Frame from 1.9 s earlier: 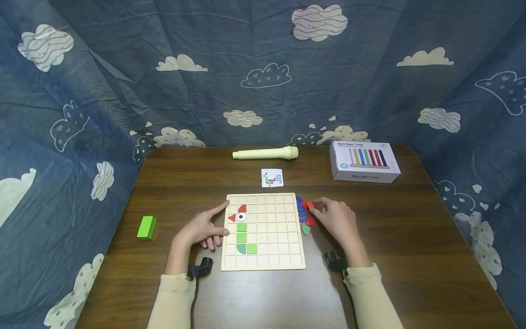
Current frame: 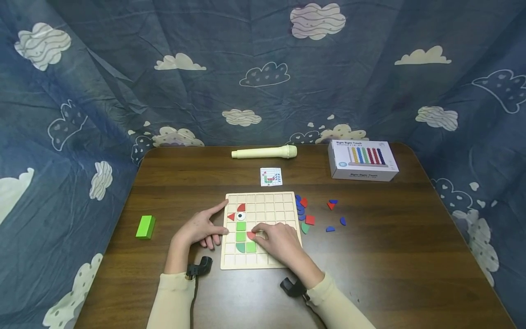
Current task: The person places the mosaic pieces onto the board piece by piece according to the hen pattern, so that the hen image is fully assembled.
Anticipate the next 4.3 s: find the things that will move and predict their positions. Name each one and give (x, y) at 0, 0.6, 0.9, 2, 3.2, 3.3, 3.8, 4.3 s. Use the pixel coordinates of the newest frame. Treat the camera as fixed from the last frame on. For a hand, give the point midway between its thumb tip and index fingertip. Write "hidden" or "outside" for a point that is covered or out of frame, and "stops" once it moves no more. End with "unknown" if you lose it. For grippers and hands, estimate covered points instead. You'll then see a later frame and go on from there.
red square tile: (310, 219) (310, 219) (310, 219) (310, 219) (262, 236) stops
right hand: (260, 233) (277, 216) (314, 194) (319, 218) (272, 235) (271, 235) (268, 234) (308, 202)

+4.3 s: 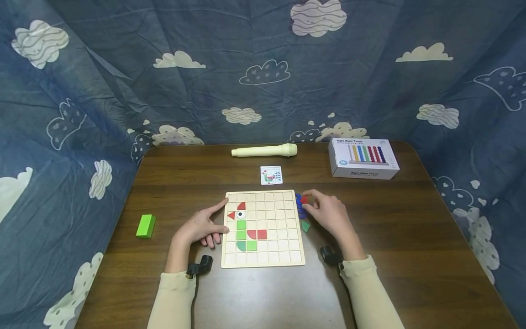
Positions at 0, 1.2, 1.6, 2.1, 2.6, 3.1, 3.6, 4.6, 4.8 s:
red quarter-circle tile: (305, 199) (315, 205) (317, 207) (282, 223) (272, 232) stops
right hand: (308, 201) (320, 206) (323, 207) (288, 225) (277, 232) (277, 233) (277, 233) (312, 225) (312, 224)

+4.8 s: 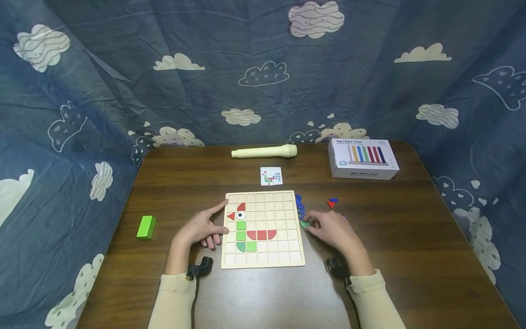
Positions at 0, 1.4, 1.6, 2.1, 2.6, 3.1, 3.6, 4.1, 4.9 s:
green quarter-circle tile: (305, 224) (262, 246) stops
right hand: (311, 225) (268, 246) (267, 246) (266, 245) (267, 246) (292, 220) (338, 205) stops

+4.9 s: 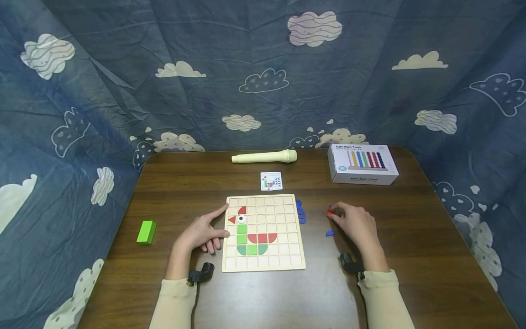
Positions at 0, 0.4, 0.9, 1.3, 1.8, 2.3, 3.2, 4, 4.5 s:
red triangle tile: (330, 214) (329, 213) (293, 222) (253, 256) stops
blue semicircle tile: (299, 203) (299, 203) (299, 203) (299, 203) (299, 203) (299, 203) (300, 202) (313, 206) (315, 209)
right hand: (337, 212) (336, 212) (300, 221) (260, 253) (259, 257) (259, 257) (308, 199) (321, 204) (320, 209)

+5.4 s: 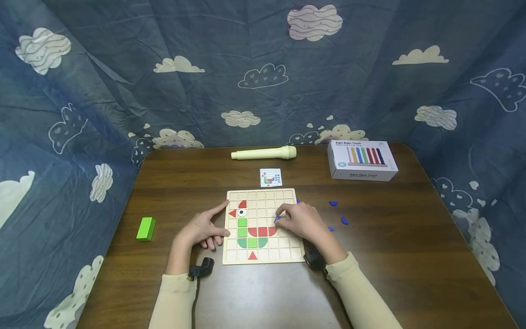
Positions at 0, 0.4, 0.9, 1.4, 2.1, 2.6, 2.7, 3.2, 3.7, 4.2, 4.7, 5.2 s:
blue semicircle tile: (302, 213) (302, 213) (302, 213) (302, 213) (305, 211) (310, 206) (310, 206) (305, 208) (303, 207) (304, 206) (282, 212) (281, 212)
right hand: (284, 217) (280, 221) (279, 220) (317, 203) (313, 208) (317, 204) (318, 204) (317, 206) (312, 205) (312, 204) (288, 213) (287, 211)

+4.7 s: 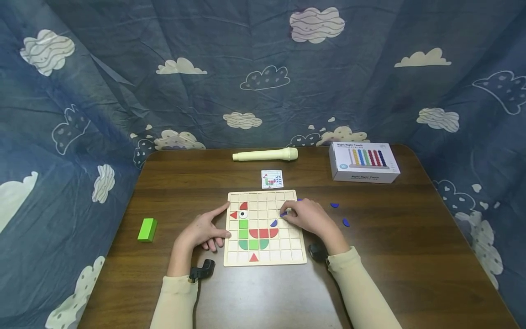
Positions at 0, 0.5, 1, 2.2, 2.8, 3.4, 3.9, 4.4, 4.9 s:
right hand: (289, 215) (289, 212) (292, 208) (298, 220) (290, 223) (289, 223) (309, 200) (307, 205) (307, 206)

